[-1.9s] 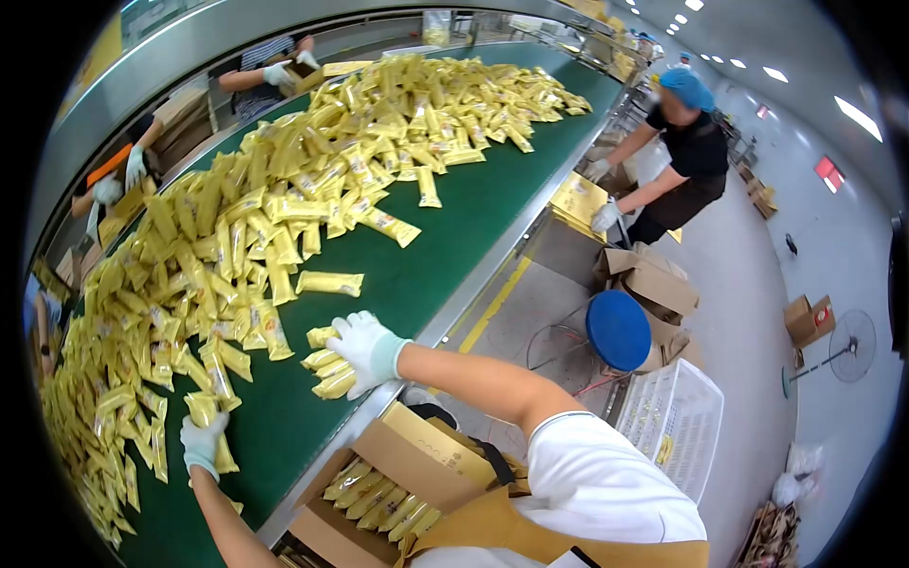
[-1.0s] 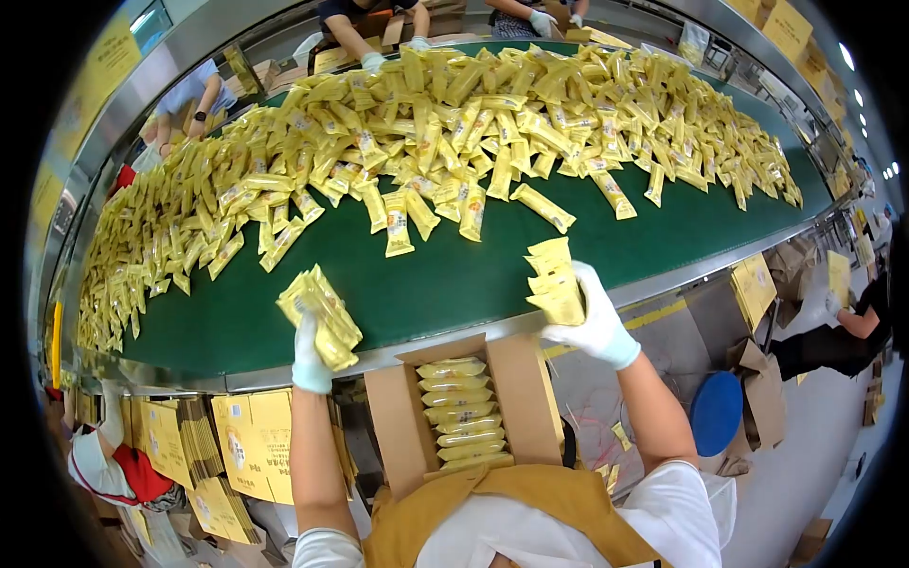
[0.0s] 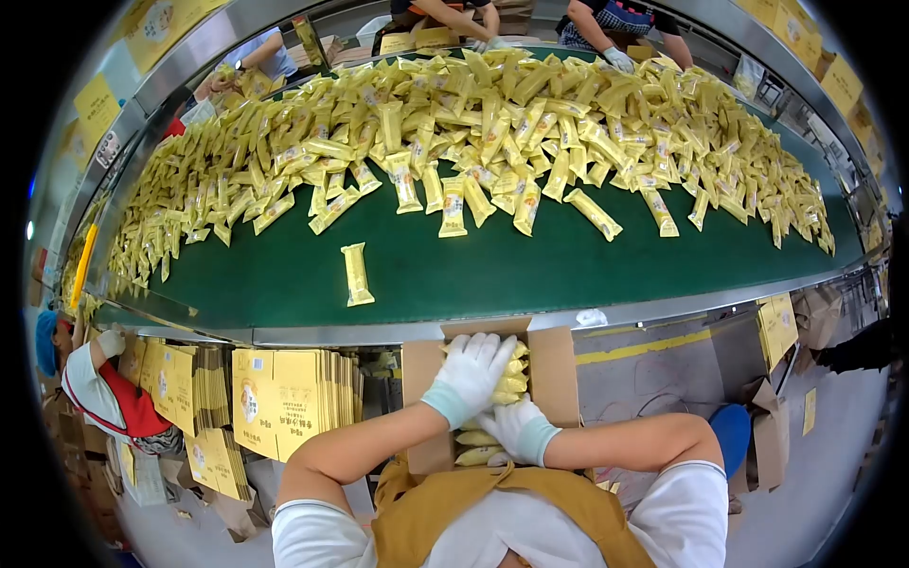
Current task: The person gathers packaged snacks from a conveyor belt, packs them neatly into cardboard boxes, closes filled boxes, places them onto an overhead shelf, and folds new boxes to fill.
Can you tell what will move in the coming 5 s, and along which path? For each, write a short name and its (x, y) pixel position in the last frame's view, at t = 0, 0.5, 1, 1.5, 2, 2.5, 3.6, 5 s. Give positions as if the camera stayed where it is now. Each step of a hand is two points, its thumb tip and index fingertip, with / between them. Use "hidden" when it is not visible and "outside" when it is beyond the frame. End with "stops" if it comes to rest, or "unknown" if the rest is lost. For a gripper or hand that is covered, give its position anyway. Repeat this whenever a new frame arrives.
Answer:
bunch of yellow snack packets: (486, 437) (483, 441) (489, 431) (493, 419) (493, 419) (493, 419) (493, 419) hidden
small bunch of yellow snack packets: hidden hidden hidden (394, 222) (399, 246) (393, 256) (425, 279) hidden
small bunch of yellow snack packets: hidden hidden hidden hidden hidden (602, 248) (573, 247) hidden
left hand: (498, 387)/(508, 335) (487, 391)/(509, 341) (485, 396)/(496, 361) (437, 252)/(405, 212) (463, 257)/(470, 222) (393, 275)/(385, 249) (422, 300)/(409, 256) (435, 409)/(422, 378)
right hand: (492, 454)/(480, 410) (498, 456)/(483, 419) (517, 445)/(502, 413) (494, 225)/(505, 186) (516, 252)/(511, 216) (598, 267)/(611, 238) (576, 276)/(589, 228) (532, 364)/(531, 353)

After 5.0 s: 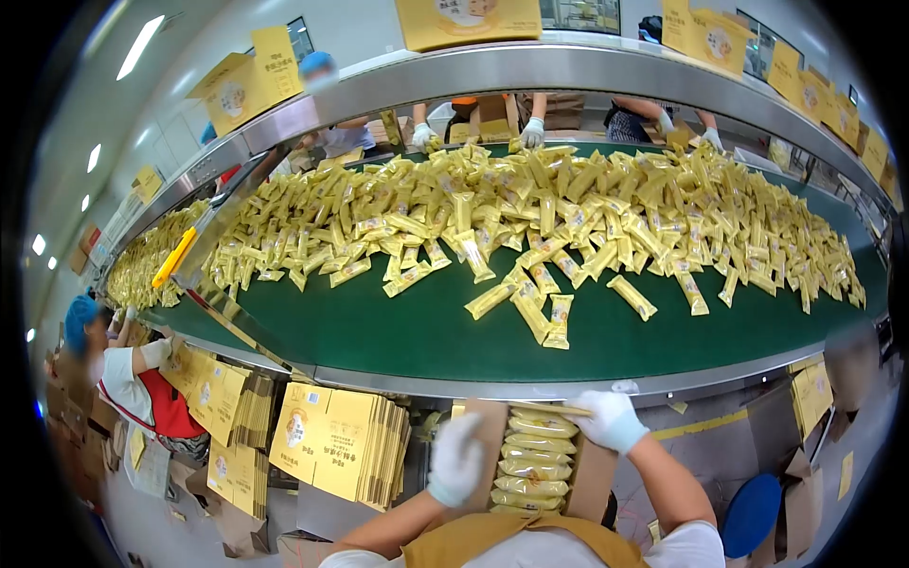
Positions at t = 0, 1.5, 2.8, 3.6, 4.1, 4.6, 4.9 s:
yellow folding cardboard box: hidden (523, 440) (523, 440) (531, 452) (584, 454) (568, 465) (561, 458)
left hand: (481, 444)/(474, 416) (395, 121)/(382, 99) (501, 305)/(505, 277) (425, 413)/(455, 408) (500, 521)/(537, 506) (500, 528)/(521, 513) (505, 515)/(506, 486)
right hand: (568, 417)/(568, 408) (461, 119)/(453, 96) (555, 308)/(568, 285) (619, 425)/(635, 409) (683, 419)/(679, 398) (647, 420)/(655, 394) (632, 436)/(623, 408)

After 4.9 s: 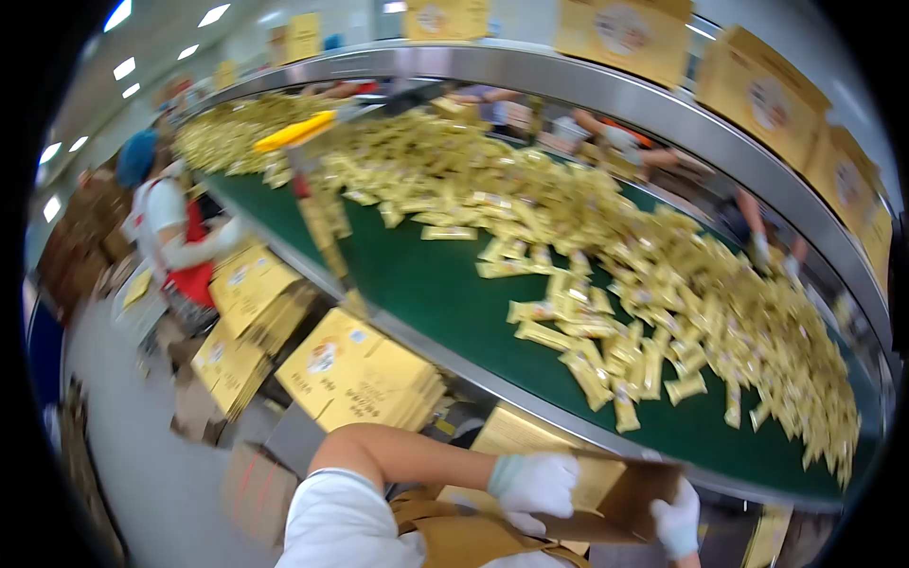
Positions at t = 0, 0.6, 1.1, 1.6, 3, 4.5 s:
yellow folding cardboard box: (604, 500) (590, 461) (576, 465) (585, 490) (551, 475) (552, 472)
left hand: (540, 536)/(550, 509) (597, 453)/(615, 423) (573, 505)/(624, 452) (546, 460)/(569, 464) (515, 460)/(517, 426) (562, 394)/(581, 375)
right hand: (658, 503)/(660, 476) (605, 517)/(645, 464) (665, 480)/(648, 461) (638, 502)/(676, 470) (583, 493)/(598, 472) (646, 423)/(643, 406)

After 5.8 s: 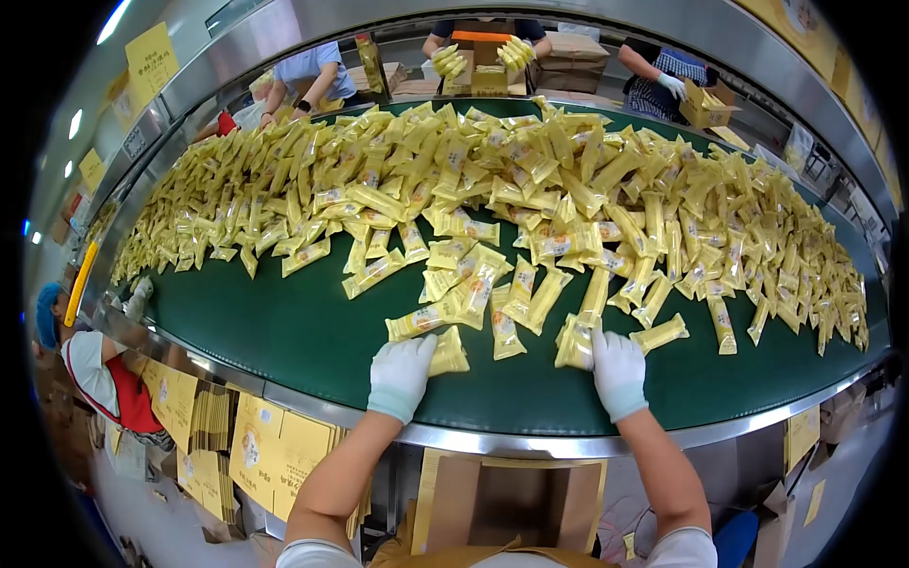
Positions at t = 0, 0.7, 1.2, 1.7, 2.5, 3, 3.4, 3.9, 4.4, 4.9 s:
bunch of yellow snack packets: (443, 352) (437, 363) (454, 341) (451, 349) (445, 354) (470, 541) (536, 509) (524, 480) (526, 479) (520, 488)
bunch of yellow snack packets: (577, 344) (644, 352) (632, 382) (633, 382) (622, 376) (535, 479) (513, 514) (492, 545) (501, 535) (512, 522)
left hand: (429, 363)/(425, 338) (446, 400)/(426, 337) (453, 375)/(436, 315) (452, 388)/(437, 329) (456, 387)/(419, 316) outside/(537, 478) (526, 516)/(546, 480) (527, 490)/(543, 458) (501, 519)/(515, 492) (549, 302)/(522, 263)
right hand: (590, 359)/(598, 337) (655, 381)/(656, 329) (633, 419)/(642, 371) (631, 418)/(643, 371) (616, 414)/(636, 364) (534, 527)/(527, 512) (492, 550)/(492, 541) (498, 541)/(494, 531) (519, 557)/(514, 544) (581, 293)/(605, 252)

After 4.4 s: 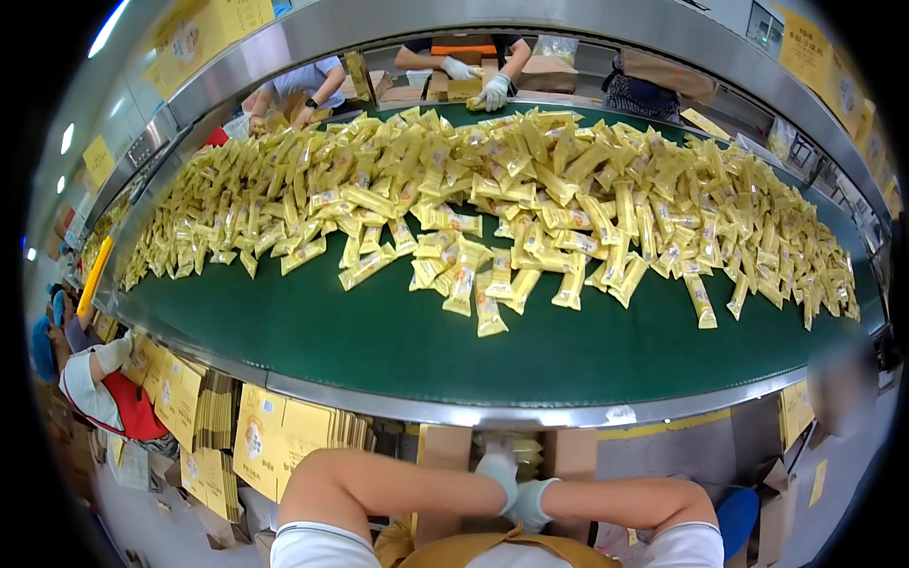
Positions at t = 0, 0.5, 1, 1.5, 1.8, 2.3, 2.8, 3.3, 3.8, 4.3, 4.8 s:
bunch of yellow snack packets: (498, 508) (509, 490) stops
bunch of yellow snack packets: hidden (480, 282) (501, 321) (495, 327) (498, 323) (526, 332) (526, 332) (512, 332) (517, 334) (519, 319) (521, 316)
bunch of yellow snack packets: hidden hidden (579, 300) (584, 306) (585, 304) (578, 303) (580, 304) (589, 305) (604, 322) (625, 345) (548, 387)
left hand: (496, 492)/(508, 466) (528, 282)/(502, 248) (505, 352)/(514, 315) (486, 377)/(484, 334) (494, 355)/(490, 308) (529, 356)/(533, 318) (530, 354)/(532, 317) (505, 342)/(511, 317) (518, 370)/(517, 339) (527, 335)/(512, 310) (522, 335)/(513, 307)
right hand: (515, 529)/(511, 519) (558, 273)/(579, 235) (573, 342)/(571, 312) (586, 355)/(581, 328) (596, 322)/(602, 293) (558, 330)/(561, 308) (563, 328)/(562, 315) (573, 329)/(573, 318) (598, 342)/(606, 319) (633, 360)/(634, 340) (560, 393)/(551, 378)

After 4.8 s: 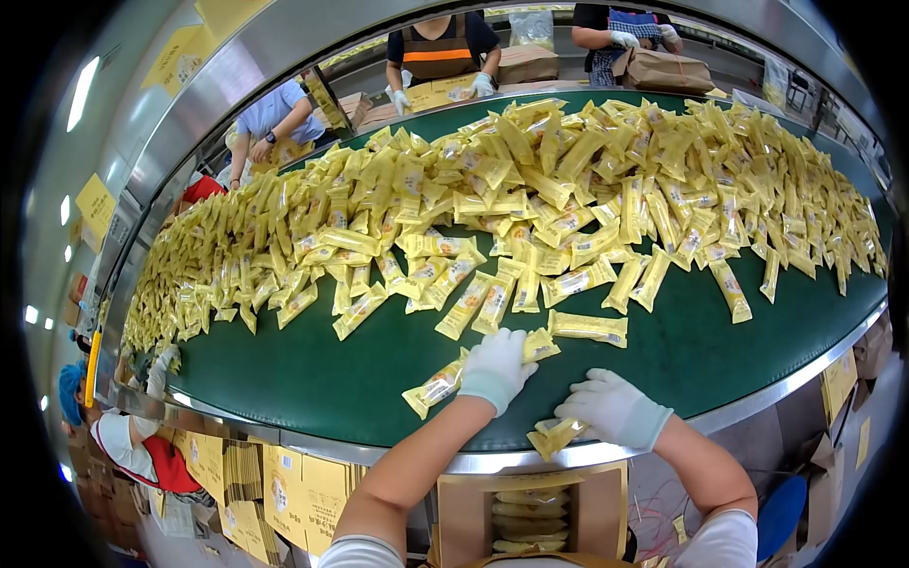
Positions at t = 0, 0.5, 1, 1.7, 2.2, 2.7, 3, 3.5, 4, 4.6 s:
bunch of yellow snack packets: (528, 348) (474, 350) (467, 362) (474, 390) (466, 312) (475, 327) (456, 341) (457, 344) (448, 336) (399, 464)
bunch of yellow snack packets: (564, 429) (584, 373) (558, 316) (581, 353) (662, 303) (655, 311) (646, 334) (655, 339) (658, 347) (515, 552)
left hand: (532, 369)/(518, 338) (482, 372)/(466, 334) (463, 385)/(453, 350) (484, 420)/(449, 356) (495, 302)/(462, 287) (492, 356)/(452, 312) (471, 371)/(438, 324) (467, 367)/(435, 322) (461, 357)/(416, 301) (335, 483)/(422, 394)
right hand: (579, 433)/(566, 419) (602, 390)/(602, 366) (577, 334)/(579, 312) (597, 385)/(602, 337) (679, 333)/(662, 284) (660, 344)/(663, 297) (649, 362)/(658, 316) (652, 369)/(671, 322) (645, 363)/(681, 306) (556, 557)/(512, 511)

